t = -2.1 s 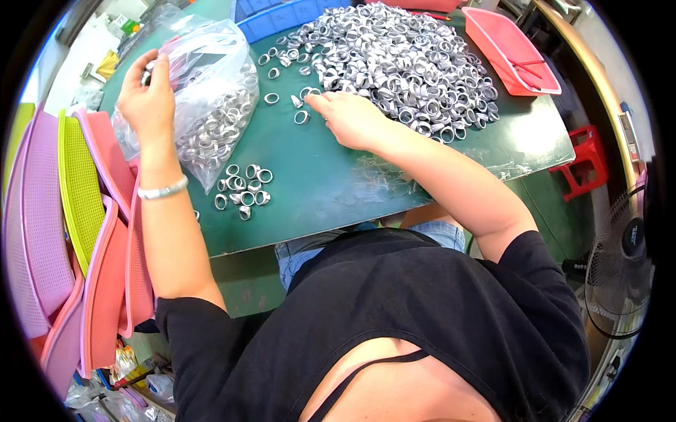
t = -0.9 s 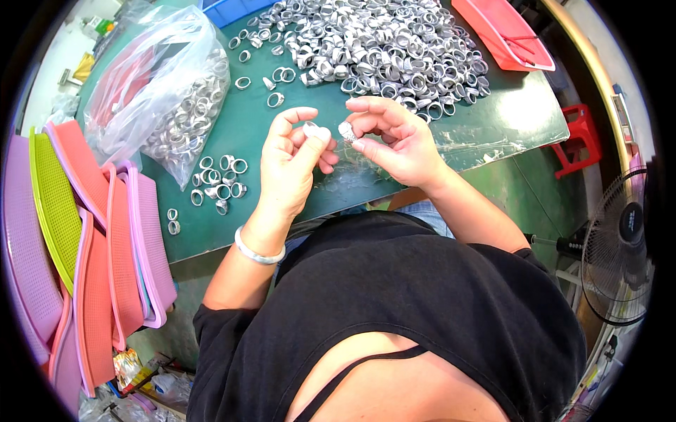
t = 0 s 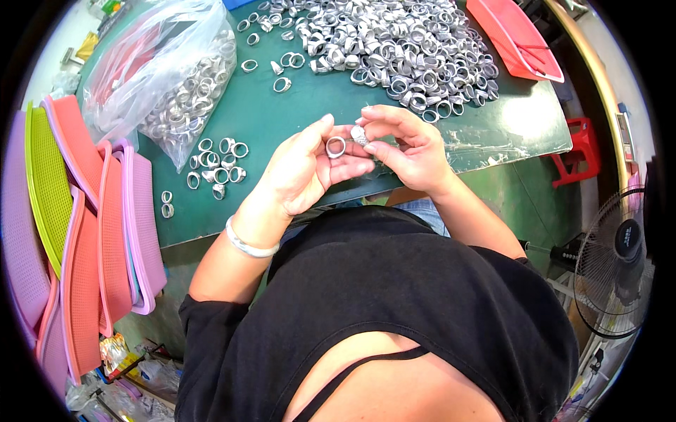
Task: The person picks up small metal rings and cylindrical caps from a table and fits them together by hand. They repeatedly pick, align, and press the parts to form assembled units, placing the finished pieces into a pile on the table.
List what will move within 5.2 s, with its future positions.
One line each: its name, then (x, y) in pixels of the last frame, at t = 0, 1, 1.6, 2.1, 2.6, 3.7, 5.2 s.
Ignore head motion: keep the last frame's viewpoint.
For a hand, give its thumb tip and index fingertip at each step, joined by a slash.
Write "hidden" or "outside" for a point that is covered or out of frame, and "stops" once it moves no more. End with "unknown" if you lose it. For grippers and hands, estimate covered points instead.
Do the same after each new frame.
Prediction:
silver metal ring: (359, 135) (331, 148) hidden hidden hidden hidden hidden
silver metal ring: hidden hidden hidden (324, 101) (310, 86) (333, 133) hidden
silver metal ring: hidden hidden hidden (337, 82) (332, 107) (357, 119) (311, 143)
left hand: (326, 117)/(360, 133) (313, 118)/(339, 128) (315, 81)/(301, 60) (310, 89)/(305, 80) (311, 98)/(310, 83) (333, 128)/(346, 119) (300, 118)/(316, 116)
right hand: (372, 147)/(364, 112) (358, 140)/(345, 111) (328, 71)/(307, 48) (358, 97)/(346, 75) (335, 106)/(325, 90) (356, 117)/(354, 83) (332, 70)/(320, 47)

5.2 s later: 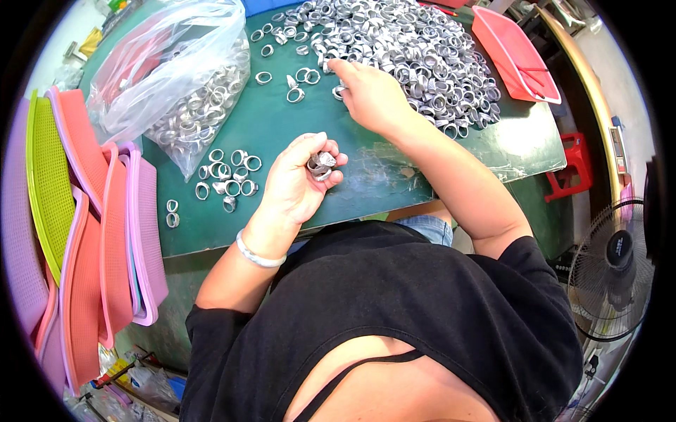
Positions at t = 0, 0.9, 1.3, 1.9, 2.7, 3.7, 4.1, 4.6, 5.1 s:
silver metal ring: hidden (347, 131) (325, 174) hidden hidden hidden hidden hidden hidden
silver metal ring: (339, 93) (360, 130) (327, 160) hidden hidden hidden hidden hidden hidden
silver metal ring: hidden (341, 94) (341, 94) (339, 108) (332, 132) (342, 151) (314, 126) hidden hidden
silver metal ring: hidden (353, 101) (353, 101) (350, 117) (347, 140) (352, 147) (323, 121) hidden hidden
silver metal ring: (296, 95) (296, 95) (296, 95) (296, 95) (296, 95) (296, 95) (296, 95) (296, 95) (308, 110)
left hand: (315, 136)/(330, 134) (358, 148)/(348, 117) (311, 129)/(333, 135) (327, 134)/(324, 126) (323, 126)/(343, 125) (351, 161)/(345, 135) (322, 134)/(310, 112) (219, 49)/(208, 31) (308, 119)/(303, 103)
right hand: (345, 89)/(334, 65) (368, 147)/(364, 110) (347, 157)/(328, 138) (350, 115)/(324, 89) (360, 145)/(376, 81) (364, 139)/(353, 112) (381, 121)/(383, 87) (366, 117)/(357, 90) (372, 127)/(366, 98)

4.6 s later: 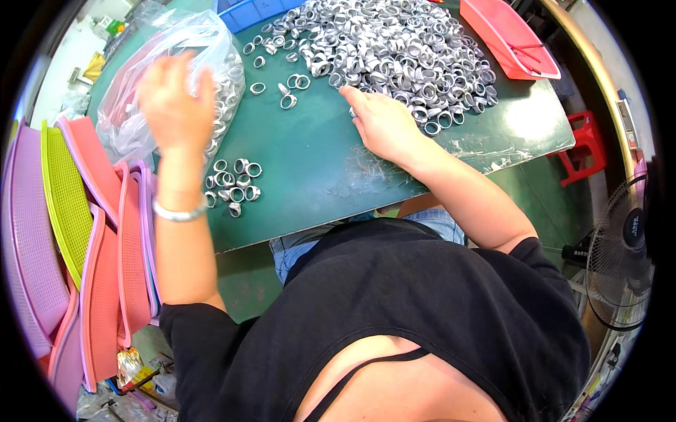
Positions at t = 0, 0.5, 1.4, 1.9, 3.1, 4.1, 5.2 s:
silver metal ring: (288, 101) (303, 115) hidden hidden hidden hidden hidden
silver metal ring: (354, 112) (354, 118) (326, 153) hidden hidden hidden hidden
silver metal ring: hidden hidden hidden hidden (289, 132) (279, 145) hidden
silver metal ring: hidden hidden hidden hidden (326, 129) (291, 138) hidden
left hand: (208, 69)/(195, 54) (304, 123)/(297, 109) (316, 130)/(334, 128) (290, 92)/(280, 75) (285, 136)/(296, 132) (278, 157)/(277, 131) (278, 152)/(289, 147)
right hand: (359, 115)/(347, 90) (363, 125)/(355, 96) (343, 147)/(328, 121) (303, 93)/(294, 66) (330, 134)/(316, 114) (304, 147)/(281, 103) (268, 100)/(259, 73)

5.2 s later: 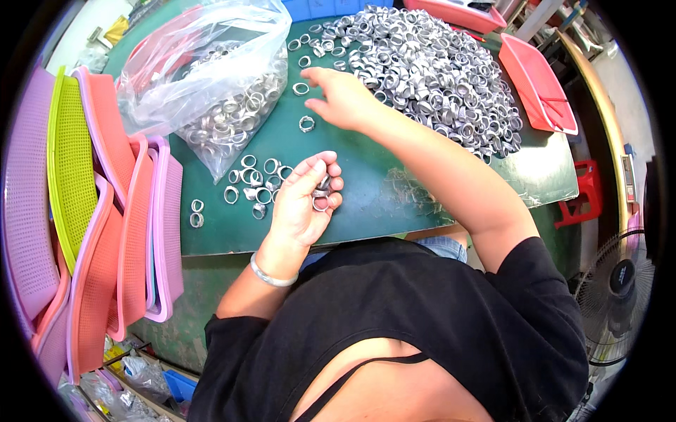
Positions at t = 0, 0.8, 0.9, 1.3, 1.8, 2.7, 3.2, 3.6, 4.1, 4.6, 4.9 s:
silver metal ring: (301, 89) (311, 91) (321, 107) (372, 158) (400, 182) hidden hidden hidden hidden hidden hidden
silver metal ring: hidden hidden (331, 118) (386, 170) (421, 182) hidden hidden hidden hidden hidden hidden
silver metal ring: hidden hidden hidden hidden hidden (462, 164) (461, 167) (452, 180) (447, 177) (473, 185) (472, 184)
silver metal ring: hidden hidden hidden hidden hidden (474, 159) (470, 160) (477, 175) (477, 174) (484, 187) (483, 188)
left hand: (317, 161)/(329, 158) (309, 167)/(321, 162) (312, 161)/(321, 155) (362, 161)/(370, 158) (395, 176)/(404, 174) (422, 175)/(429, 174) (454, 178)/(447, 168) (442, 183)/(439, 176) (449, 190)/(437, 173) (472, 192)/(458, 177) (469, 187)/(456, 180)
right hand: (309, 104)/(305, 74) (324, 103)/(317, 93) (335, 123)/(327, 111) (389, 179)/(382, 141) (423, 194)/(435, 144) (461, 171)/(477, 146) (467, 175)/(473, 152) (475, 184)/(483, 161) (473, 184)/(484, 152) (478, 203)/(499, 159) (476, 204)/(499, 161)

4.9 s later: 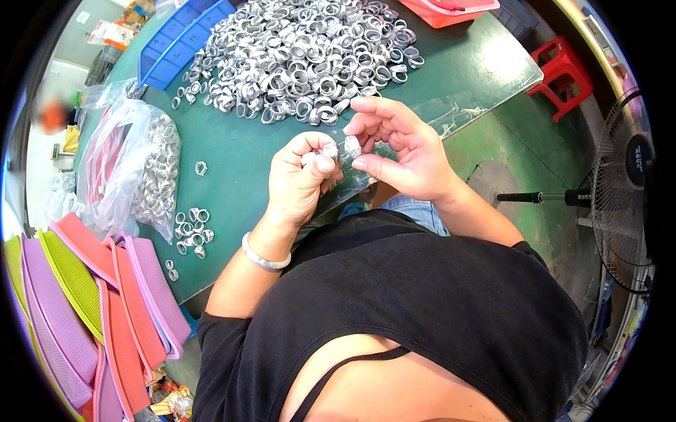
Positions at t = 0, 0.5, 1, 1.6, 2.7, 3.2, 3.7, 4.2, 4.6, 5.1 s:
silver metal ring: (352, 146) (327, 165) hidden hidden hidden hidden hidden hidden hidden hidden
silver metal ring: hidden hidden hidden (311, 131) (303, 156) hidden hidden hidden hidden hidden
silver metal ring: hidden hidden hidden (333, 113) (311, 153) hidden hidden hidden hidden hidden
silver metal ring: hidden hidden hidden hidden hidden hidden (302, 122) (302, 125) (310, 144) (304, 153)
silver metal ring: hidden hidden hidden hidden hidden (304, 128) (304, 128) (335, 130) (328, 135) (315, 153)
left hand: (324, 157)/(332, 148) (300, 134)/(330, 139) (314, 137)/(308, 126) (313, 134)/(310, 121) (296, 150)/(323, 154) (121, 131)/(130, 125) (143, 122)/(142, 103) (307, 129)/(296, 130) (310, 155)/(307, 151) (304, 156)/(296, 143)
right hand: (359, 165)/(354, 103) (344, 155)/(334, 105) (335, 121)/(320, 96) (340, 123)/(327, 98) (326, 158)/(312, 138) (319, 171)/(299, 153) (360, 118)/(346, 93) (350, 133)/(328, 107) (339, 136)/(327, 106) (331, 152)/(323, 112)

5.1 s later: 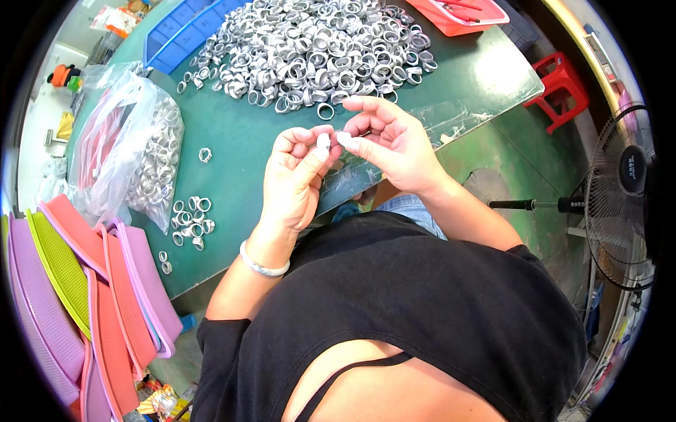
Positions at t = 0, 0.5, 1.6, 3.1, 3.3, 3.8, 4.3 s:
silver metal ring: (325, 111) (325, 111) (337, 134) hidden hidden hidden hidden
silver metal ring: hidden (358, 100) (351, 125) hidden hidden hidden hidden
silver metal ring: hidden hidden hidden (307, 121) (314, 126) (321, 131) hidden
silver metal ring: hidden hidden hidden (333, 109) (332, 119) (329, 134) hidden
left hand: (321, 146)/(313, 132) (324, 107)/(317, 116) (333, 133)/(334, 122) (307, 120)/(312, 125) (317, 126)/(321, 130) (305, 107)/(332, 127) (314, 92)/(325, 92)
right hand: (350, 143)/(344, 103) (361, 107)/(358, 83) (353, 123)/(343, 109) (334, 108)/(328, 105) (330, 118)/(323, 115) (334, 116)/(325, 108) (351, 79)/(349, 60)

